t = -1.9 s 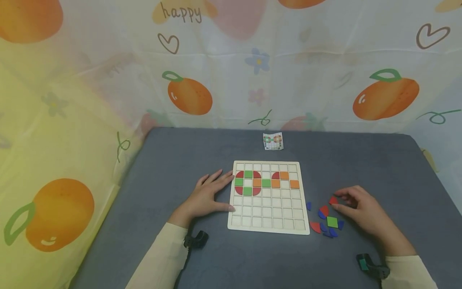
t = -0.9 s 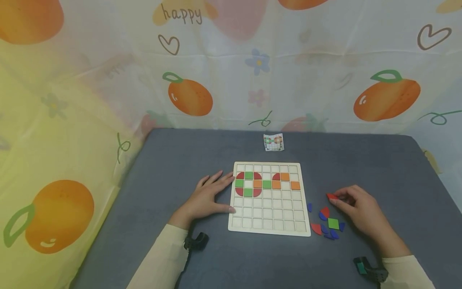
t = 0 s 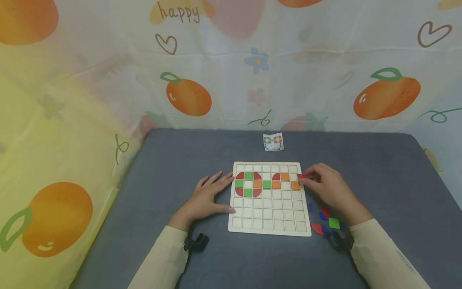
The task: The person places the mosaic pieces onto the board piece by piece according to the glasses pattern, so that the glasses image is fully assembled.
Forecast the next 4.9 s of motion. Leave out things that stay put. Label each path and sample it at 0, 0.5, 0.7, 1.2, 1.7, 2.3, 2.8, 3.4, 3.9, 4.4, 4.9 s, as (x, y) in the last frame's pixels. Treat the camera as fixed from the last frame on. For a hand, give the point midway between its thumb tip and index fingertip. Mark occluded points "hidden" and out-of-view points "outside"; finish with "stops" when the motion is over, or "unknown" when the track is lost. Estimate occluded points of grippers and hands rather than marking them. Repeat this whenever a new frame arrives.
right hand: (297, 179) (291, 178) (292, 178) (291, 178) (293, 171) (310, 171) (317, 185) (318, 200) (312, 209) (321, 212) (322, 213)

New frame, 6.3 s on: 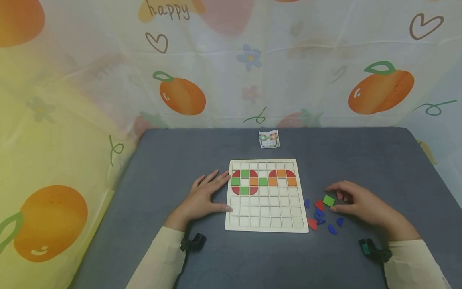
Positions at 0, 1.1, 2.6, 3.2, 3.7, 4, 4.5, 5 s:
green square mosaic piece: (328, 201) (329, 193) (292, 189) (283, 192) stops
right hand: (322, 200) (323, 194) (287, 191) (280, 192) (277, 191) (277, 194) (277, 186) (297, 177)

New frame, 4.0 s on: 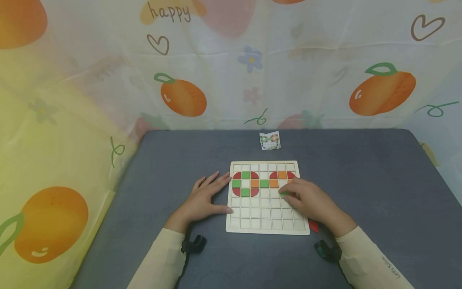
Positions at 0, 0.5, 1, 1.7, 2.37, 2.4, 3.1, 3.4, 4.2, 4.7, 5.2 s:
red quarter-circle mosaic piece: (321, 207) (321, 207) (321, 207) (321, 207) (319, 206) (319, 206) (318, 202) (317, 200) (293, 194) (274, 193) (273, 191)
right hand: (277, 196) (278, 188) (298, 178) (315, 195) (313, 205) (313, 205) (312, 203) (313, 200) (291, 194) (273, 192) (269, 191)

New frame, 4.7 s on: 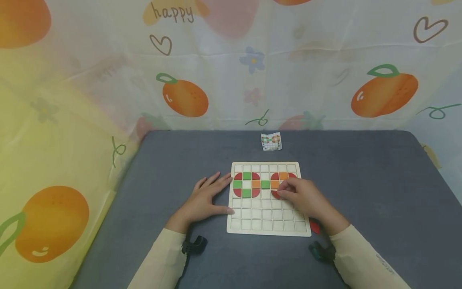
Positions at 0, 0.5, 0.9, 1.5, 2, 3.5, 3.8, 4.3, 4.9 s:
right hand: (274, 193) (270, 192) (270, 194) (270, 193) (269, 186) (311, 194) (306, 210) (306, 223) (307, 223)

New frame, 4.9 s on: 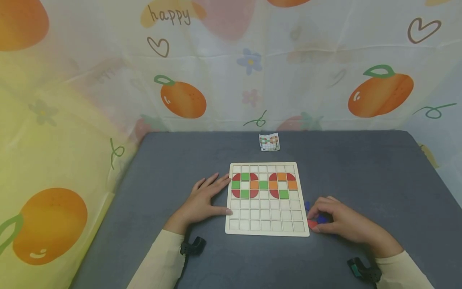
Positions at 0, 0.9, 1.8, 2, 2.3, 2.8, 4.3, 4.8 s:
red quarter-circle mosaic piece: (313, 224) (313, 218) (308, 205) (304, 202) (298, 195) (294, 194) stops
right hand: (305, 223) (307, 219) (303, 202) (300, 199) (294, 192) (290, 188) (303, 180) (302, 196)

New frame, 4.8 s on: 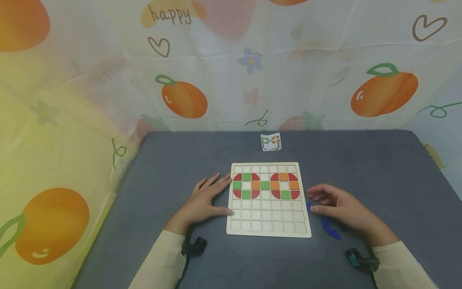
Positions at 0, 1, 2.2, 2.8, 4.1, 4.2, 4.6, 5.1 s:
small blue mosaic piece: (309, 206) (309, 206) (310, 202) (308, 196) (239, 204) stops
right hand: (304, 197) (303, 205) (305, 203) (302, 199) (234, 205) stops

